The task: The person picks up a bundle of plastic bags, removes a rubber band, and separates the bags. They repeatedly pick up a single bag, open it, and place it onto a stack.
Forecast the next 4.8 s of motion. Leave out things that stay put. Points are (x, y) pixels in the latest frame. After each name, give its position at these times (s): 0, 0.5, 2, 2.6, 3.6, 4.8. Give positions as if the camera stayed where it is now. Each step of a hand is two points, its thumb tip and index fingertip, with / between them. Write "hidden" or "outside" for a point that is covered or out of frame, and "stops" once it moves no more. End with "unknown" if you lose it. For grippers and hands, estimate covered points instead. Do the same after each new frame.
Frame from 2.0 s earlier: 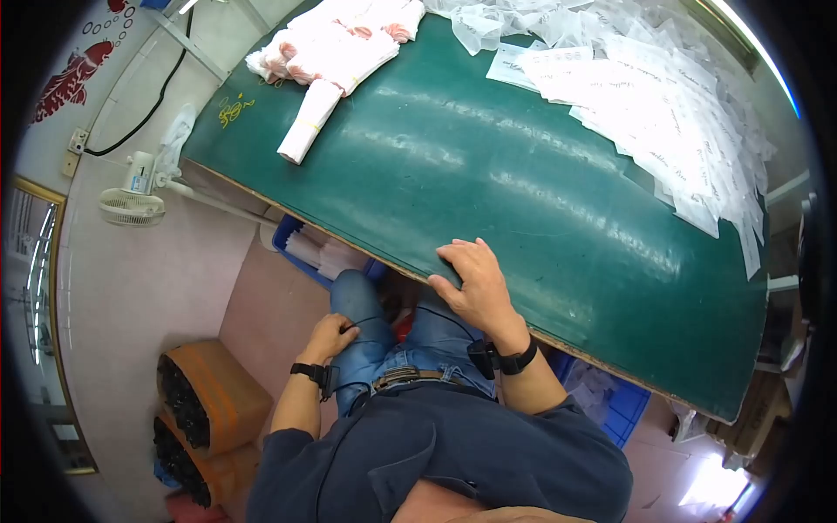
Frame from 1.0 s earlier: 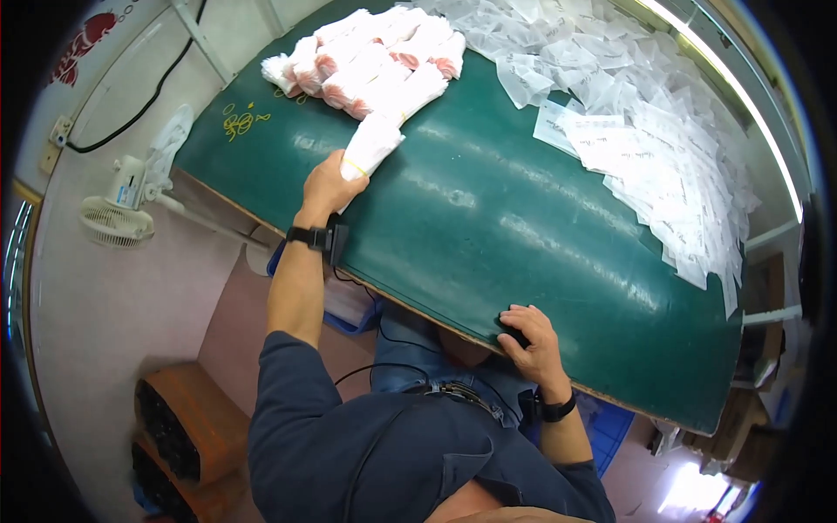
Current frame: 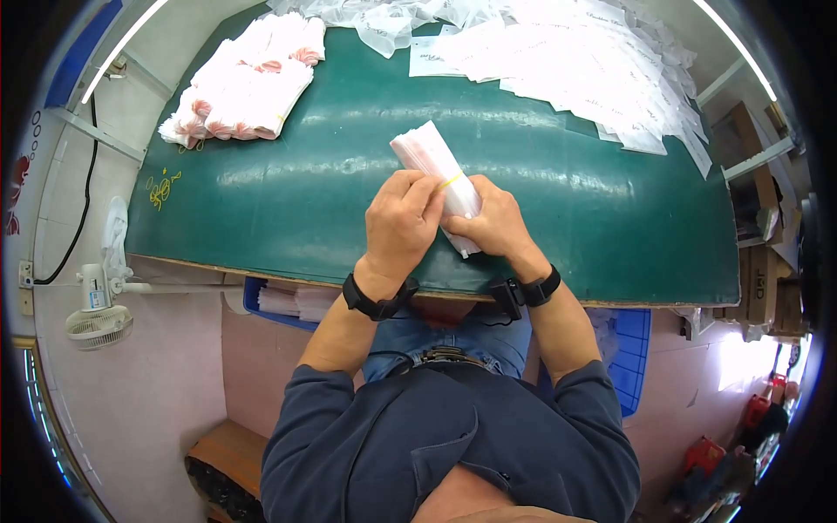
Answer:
bundle of printed plastic bags: (445, 177) (421, 191) (425, 216) (438, 211) (442, 211) (467, 225)
yellow rubber band: (452, 180) (426, 197) (386, 211) (261, 184) hidden hidden
left hand: (440, 196)/(437, 184) (420, 206)/(415, 206) (385, 210)/(385, 207) (270, 186)/(270, 182) (187, 166)/(186, 161) (467, 233)/(463, 208)
right hand: (446, 220)/(462, 189) (438, 227)/(454, 200) (452, 239)/(457, 210) (472, 236)/(466, 199) (470, 231)/(460, 191) (489, 209)/(477, 180)

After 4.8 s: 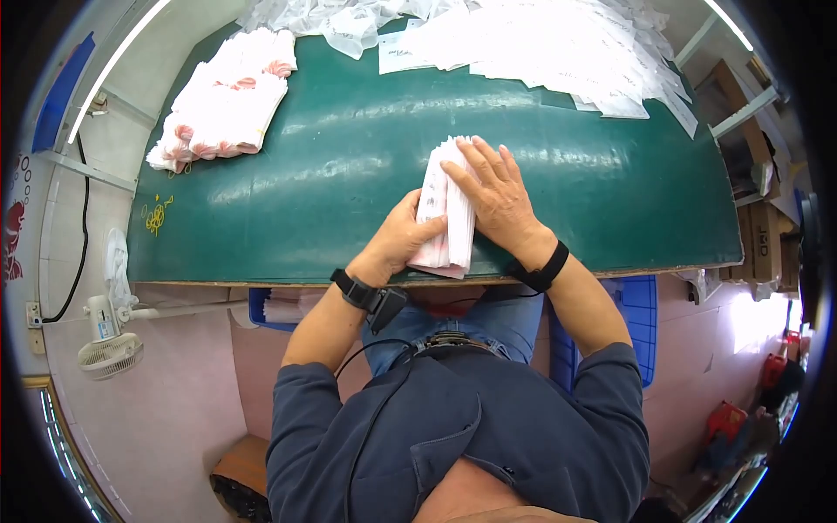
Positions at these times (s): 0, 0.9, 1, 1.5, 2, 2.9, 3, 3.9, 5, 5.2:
bundle of printed plastic bags: (446, 209) (446, 203) (448, 204) (451, 206) (452, 207) (457, 194) (452, 196) (473, 205) (458, 212) (462, 208)
left hand: (448, 218)/(444, 194) (453, 228)/(407, 175) (455, 230)/(410, 176) (455, 232)/(413, 179) (455, 233)/(416, 179) (457, 216)/(426, 172) (440, 213)/(420, 174) (412, 199)/(359, 157) (427, 238)/(429, 181) (438, 229)/(438, 184)
right hand: (467, 191)/(450, 164) (459, 187)/(456, 172) (464, 185)/(457, 176) (471, 185)/(464, 173) (475, 187)/(465, 174) (470, 198)/(483, 162) (467, 204)/(477, 164) (500, 211)/(491, 168) (443, 184)/(435, 182) (445, 177)/(436, 174)

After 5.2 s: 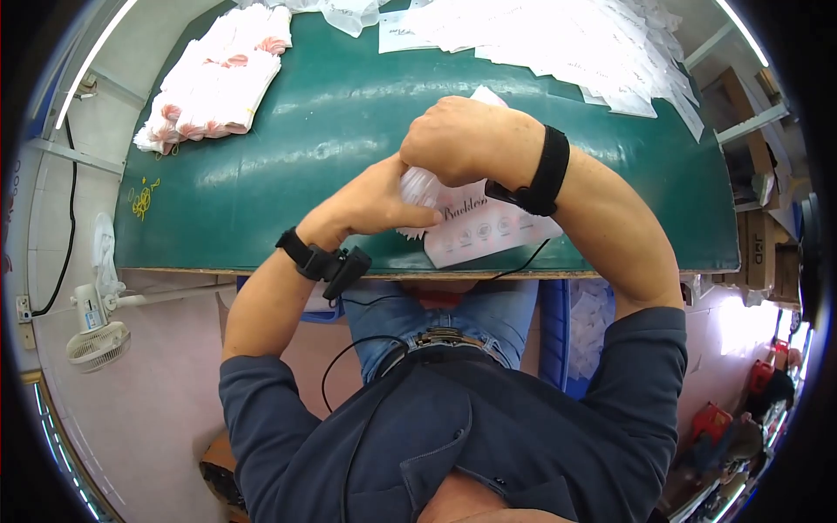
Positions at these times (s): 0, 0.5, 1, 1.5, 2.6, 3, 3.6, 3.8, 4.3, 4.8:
bundle of printed plastic bags: (464, 200) (435, 160) (430, 162) (423, 142) (427, 148) (393, 134) (377, 136) (379, 136) stops
left hand: (438, 222)/(438, 173) (411, 193)/(409, 176) (409, 187)/(382, 150) (409, 163)/(367, 152) (396, 152)/(387, 143) (357, 138)/(345, 127) (369, 161)/(357, 128) (372, 168)/(360, 134) (377, 175)/(368, 137) (375, 181)/(367, 136)
right hand: (447, 166)/(437, 162) (436, 197)/(422, 147) (425, 206)/(417, 160) (420, 190)/(408, 145) (425, 218)/(417, 161) (391, 194)/(383, 146) (368, 193)/(364, 149) (369, 195)/(366, 147) (375, 193)/(374, 148) (379, 195)/(377, 147)

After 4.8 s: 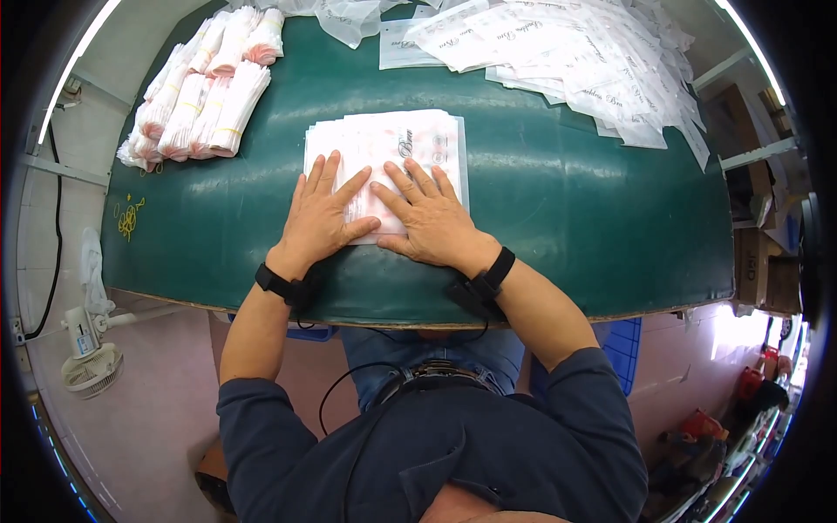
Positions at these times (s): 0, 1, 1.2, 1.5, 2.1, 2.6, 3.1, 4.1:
bundle of printed plastic bags: (386, 174) (341, 172) (339, 175) (339, 175) (339, 175) (328, 177) stops
frosted printed plastic bag: hidden hidden hidden hidden hidden (356, 176) (433, 239) (440, 312)
left hand: (375, 225)/(367, 172) (328, 239)/(319, 176) (324, 244)/(315, 182) (324, 237)/(315, 175) (325, 225)/(309, 177) (323, 228)/(294, 186) (381, 251)/(379, 230) (417, 292)/(410, 280)
right hand: (380, 242)/(377, 187) (331, 239)/(325, 188) (328, 242)/(322, 190) (331, 242)/(322, 189) (333, 235)/(329, 190) (362, 205)/(363, 198) (417, 264)/(419, 248) (439, 288)/(434, 285)

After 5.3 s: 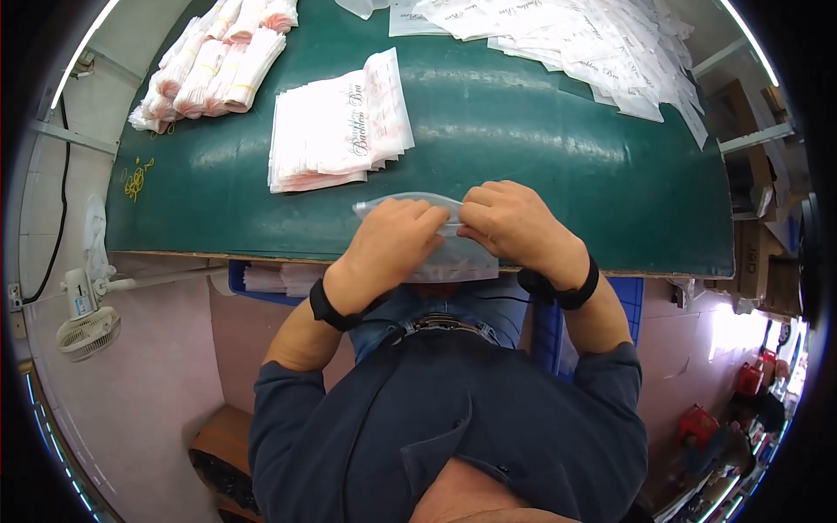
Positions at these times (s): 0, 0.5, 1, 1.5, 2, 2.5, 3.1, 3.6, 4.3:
frosted printed plastic bag: (442, 242) (450, 280) (422, 212) (469, 189) (568, 141) (572, 149) stops
frosted printed plastic bag: hidden hidden hidden hidden hidden hidden hidden (366, 117) (411, 202)
left hand: (442, 240)/(446, 209) (434, 322)/(442, 318) (427, 262)/(438, 216) (416, 184)/(427, 173) (402, 178)/(396, 147) (339, 160)/(321, 139) (339, 171)/(320, 139) (350, 161)/(323, 140) (380, 174)/(374, 169)
right hand: (461, 233)/(472, 221) (438, 231)/(444, 228) (496, 191)/(489, 167) (519, 223)/(515, 231) (557, 157)/(566, 135) (393, 165)/(389, 132) (383, 159)/(391, 120) (386, 158)/(394, 121) (412, 163)/(404, 149)

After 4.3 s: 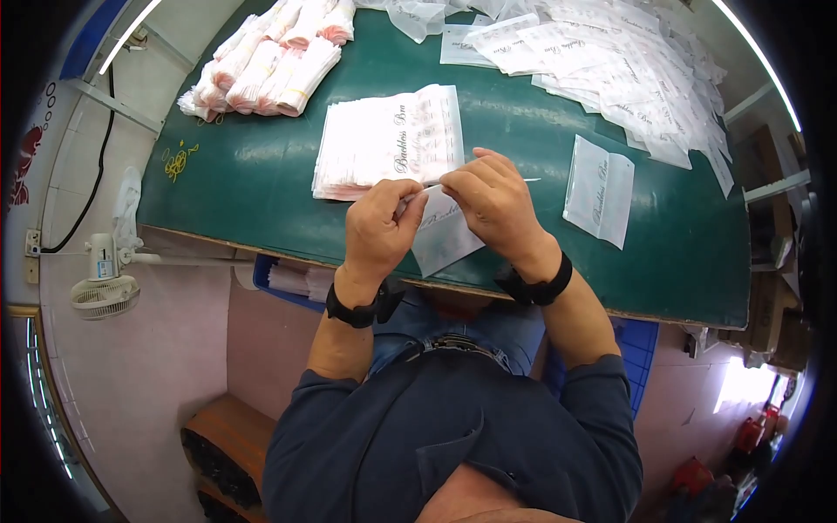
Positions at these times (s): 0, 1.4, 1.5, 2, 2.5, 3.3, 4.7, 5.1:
frosted printed plastic bag: (449, 226) (466, 256) (463, 258) (472, 297) (441, 215) (583, 182) (596, 187) (596, 187)
left hand: (423, 196)/(418, 191) (454, 246)/(460, 218) (453, 252)/(459, 231) (444, 331)/(452, 327) (443, 263)/(456, 234) (509, 218)/(502, 185) (379, 182)/(365, 161) (375, 181)/(359, 159)
right hand: (454, 190)/(449, 176) (495, 244)/(503, 233) (482, 247)/(486, 235) (450, 250)/(453, 239) (499, 227)/(499, 200) (614, 219)/(607, 228) (444, 162)/(455, 137) (433, 169)/(449, 157)

